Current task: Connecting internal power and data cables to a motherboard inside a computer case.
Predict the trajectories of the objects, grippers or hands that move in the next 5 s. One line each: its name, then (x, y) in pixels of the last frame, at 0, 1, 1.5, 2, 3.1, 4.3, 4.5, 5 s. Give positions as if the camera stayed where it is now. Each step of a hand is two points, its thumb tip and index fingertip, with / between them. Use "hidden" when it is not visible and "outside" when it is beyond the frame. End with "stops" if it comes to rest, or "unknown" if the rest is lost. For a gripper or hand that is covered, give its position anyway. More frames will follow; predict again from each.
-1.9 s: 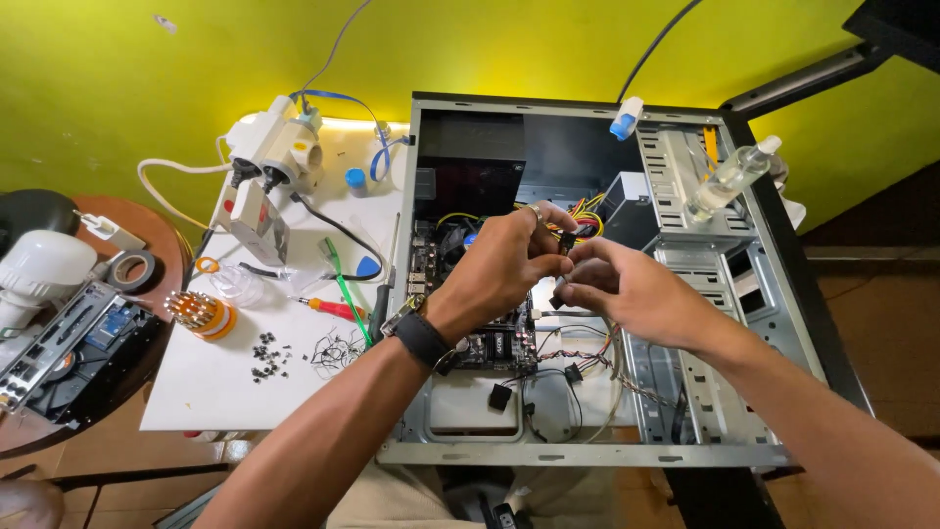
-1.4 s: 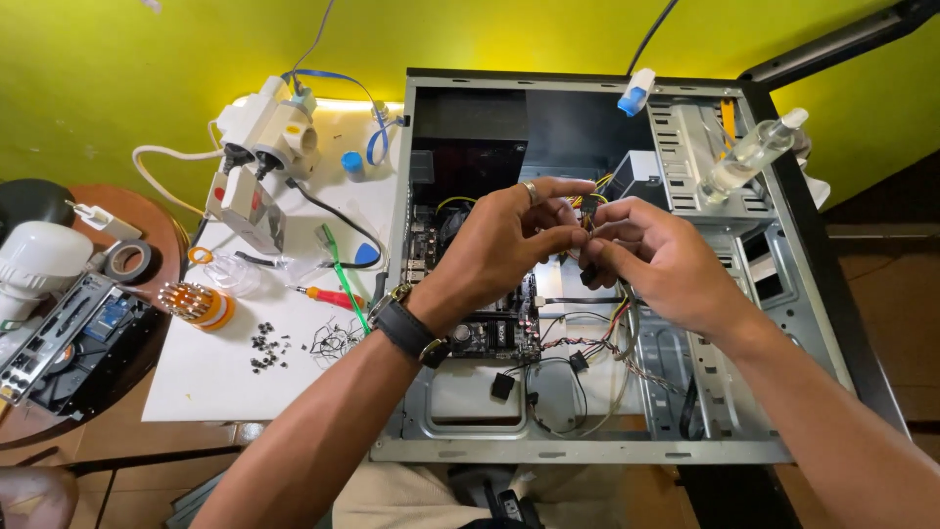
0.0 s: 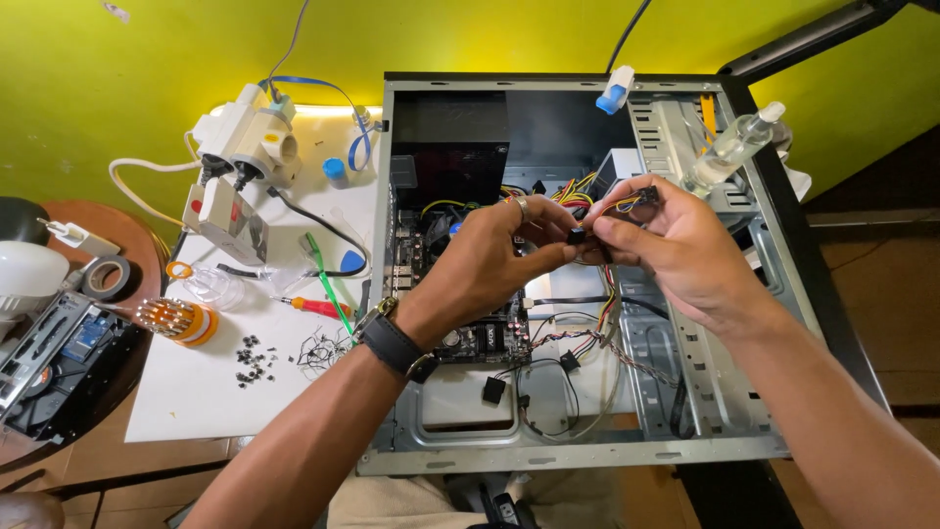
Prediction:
grey cable with black connectors: (599, 247) (576, 257) (567, 268) (566, 272) (589, 283) (578, 285) (576, 291) (571, 354)
left hand: (569, 254)/(576, 230) (557, 216)/(563, 214) (564, 272)/(564, 239) (561, 266)/(559, 229) (300, 253)/(308, 245) (342, 317)/(347, 308) (349, 330)/(351, 314) (361, 338)/(377, 328)
right hand: (592, 222)/(602, 199) (580, 269)/(580, 220) (557, 283)/(568, 230) (567, 274)/(569, 228) (577, 259)/(558, 230) (564, 263)/(551, 247) (561, 269)/(546, 255) (530, 365)/(516, 370)

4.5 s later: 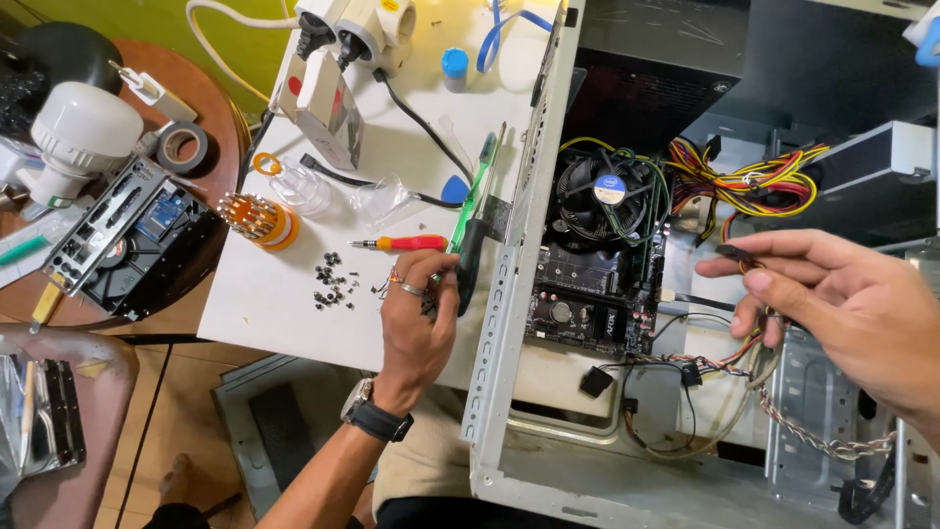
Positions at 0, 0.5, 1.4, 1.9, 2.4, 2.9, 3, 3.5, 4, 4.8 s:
grey cable with black connectors: (764, 309) (730, 385) (815, 413) (797, 390) (783, 389) (759, 385) (732, 398) (662, 463) (677, 459) (667, 460)
left hand: (449, 278)/(456, 260) (462, 292)/(486, 286) (478, 299)/(481, 278) (475, 298)/(482, 280) (471, 294)/(480, 282) (473, 292)/(478, 280) (469, 289)/(477, 282) stops
right hand: (754, 276)/(729, 249) (672, 384)/(641, 376) (805, 384)/(789, 405) (795, 361)/(766, 360) (777, 364)/(742, 359) (746, 365)/(712, 352) (698, 371)/(670, 356) (553, 360)/(559, 357) (523, 331)/(545, 331) (509, 332)/(527, 326)

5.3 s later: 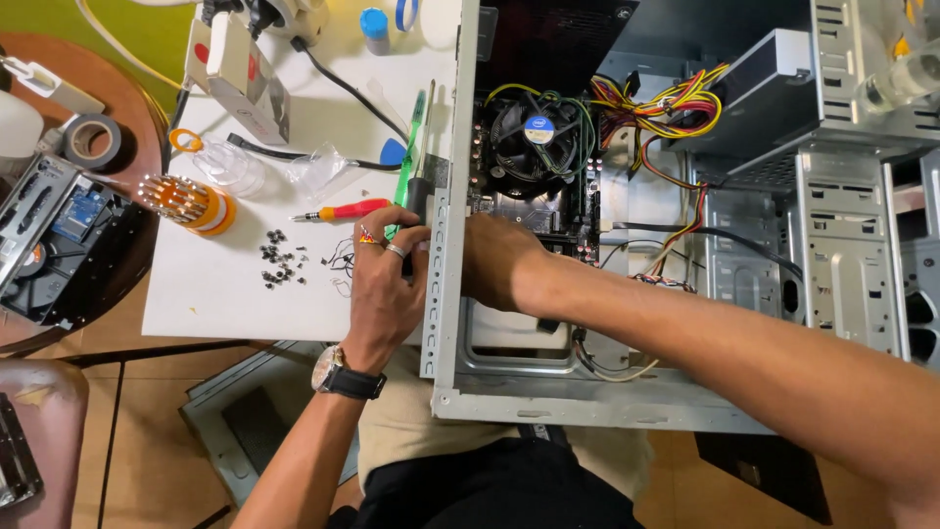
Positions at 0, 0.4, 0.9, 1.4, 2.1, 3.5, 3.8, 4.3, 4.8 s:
right hand: (450, 274)/(460, 270) (455, 275)/(463, 269) (467, 285)/(476, 281) (457, 285)/(470, 280) (447, 274)/(452, 268) (473, 295)/(477, 289) (472, 296)/(480, 292) (470, 295)/(481, 292) (465, 285)/(478, 277)

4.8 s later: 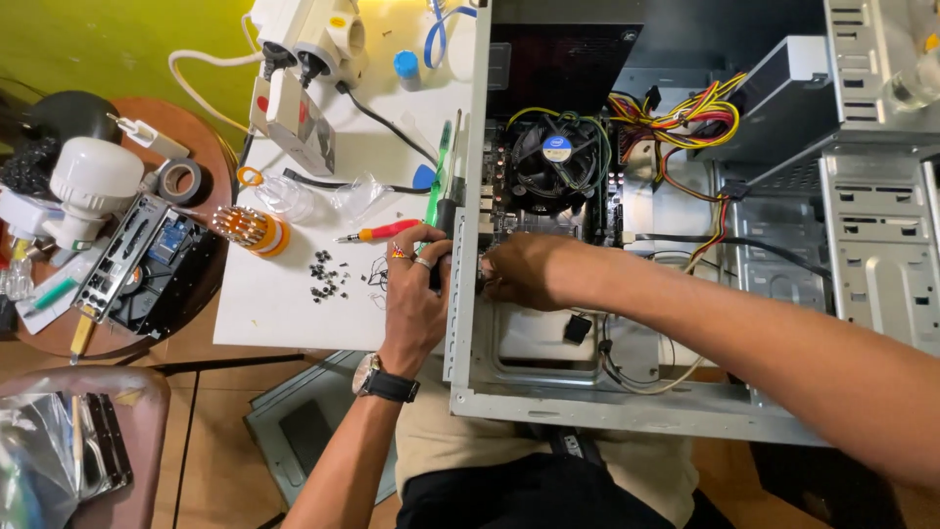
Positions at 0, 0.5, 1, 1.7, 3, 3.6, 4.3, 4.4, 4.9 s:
grey cable with black connectors: (654, 385) (618, 313) (653, 386) (663, 384) (679, 374) (680, 375) (597, 316) (595, 318) (609, 332)
black twist tie: hidden hidden hidden hidden (390, 264) (381, 248) (478, 218) (470, 223) (526, 216)
left hand: (445, 258)/(453, 251) (445, 258)/(451, 250) (444, 261)/(452, 251) (362, 222)/(378, 209) (392, 265)/(396, 254) (370, 250)/(369, 237) (470, 222)/(465, 206) (455, 222)/(448, 210) (525, 213)/(513, 201)
right hand: (492, 295)/(505, 288) (563, 298)/(512, 276) (543, 298)/(527, 294) (483, 316)/(499, 291) (511, 300)/(517, 295) (503, 307)/(505, 293) (518, 232)/(511, 240) (527, 243)/(506, 252) (526, 239)/(501, 186)

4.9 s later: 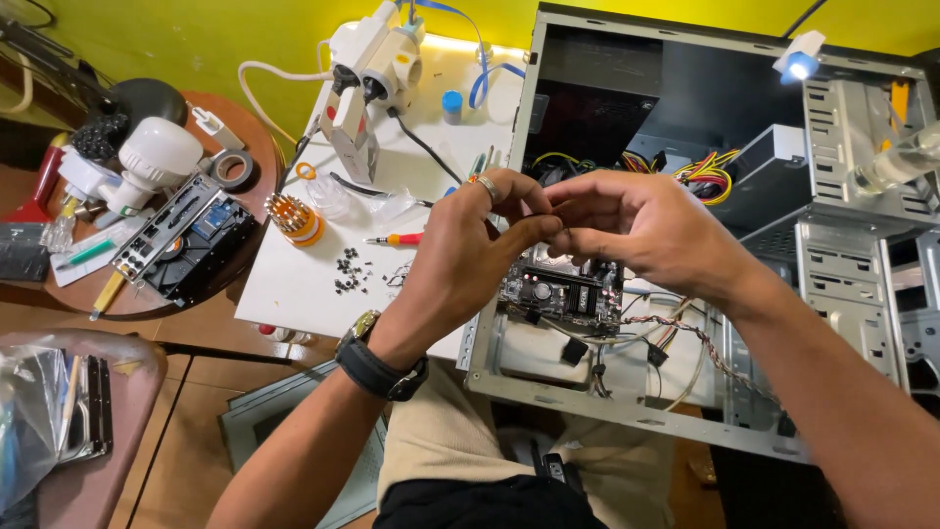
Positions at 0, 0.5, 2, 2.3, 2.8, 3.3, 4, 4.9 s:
left hand: (558, 221)/(549, 210) (558, 261)/(560, 244) (566, 296)/(557, 302) (561, 292)/(554, 297) (565, 296)/(551, 304) (557, 294)/(544, 301) (558, 293)/(544, 298) (553, 286)/(542, 288)
right hand: (556, 243)/(539, 199) (576, 182)/(569, 191) (570, 272)/(550, 260) (557, 290)/(536, 266) (552, 324)/(521, 276) (542, 300)/(528, 271) (554, 315)/(536, 296) (542, 319)/(532, 301)

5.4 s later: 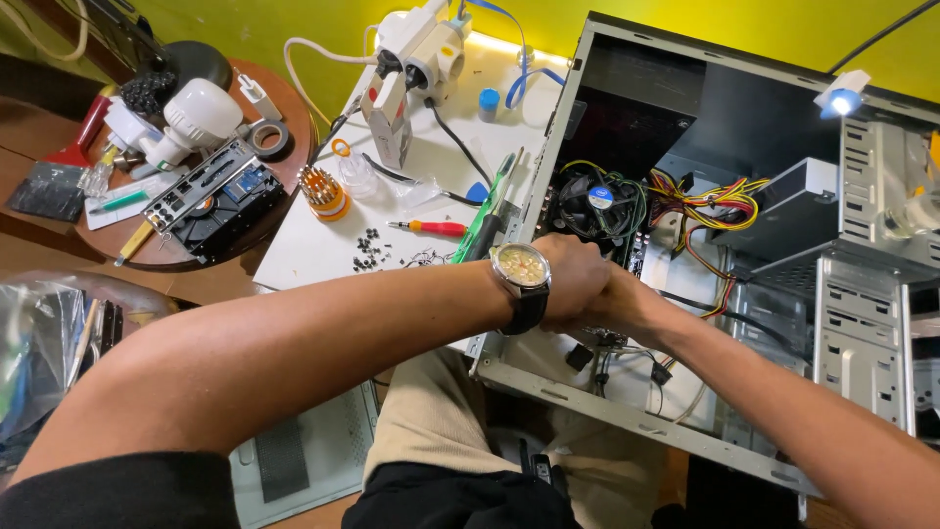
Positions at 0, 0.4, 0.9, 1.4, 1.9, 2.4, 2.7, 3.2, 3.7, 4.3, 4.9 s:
left hand: (578, 288)/(572, 292) (565, 305)/(568, 291) (565, 303)/(566, 293) (566, 306)/(564, 299) (568, 304)/(565, 302) (568, 299)/(563, 300) (572, 294)/(564, 298) (577, 287)/(567, 289) (569, 288)/(557, 288) (603, 275)/(585, 280) (398, 232)/(416, 221)
right hand: (551, 322)/(551, 305) (548, 300)/(544, 294) (562, 301)/(553, 283) (568, 312)/(552, 319) (545, 321)/(538, 317) (541, 331)/(535, 298) (540, 333)/(545, 312) (562, 304)/(561, 301) (581, 266)/(576, 274) (543, 313)/(559, 311) (543, 304)/(545, 297)

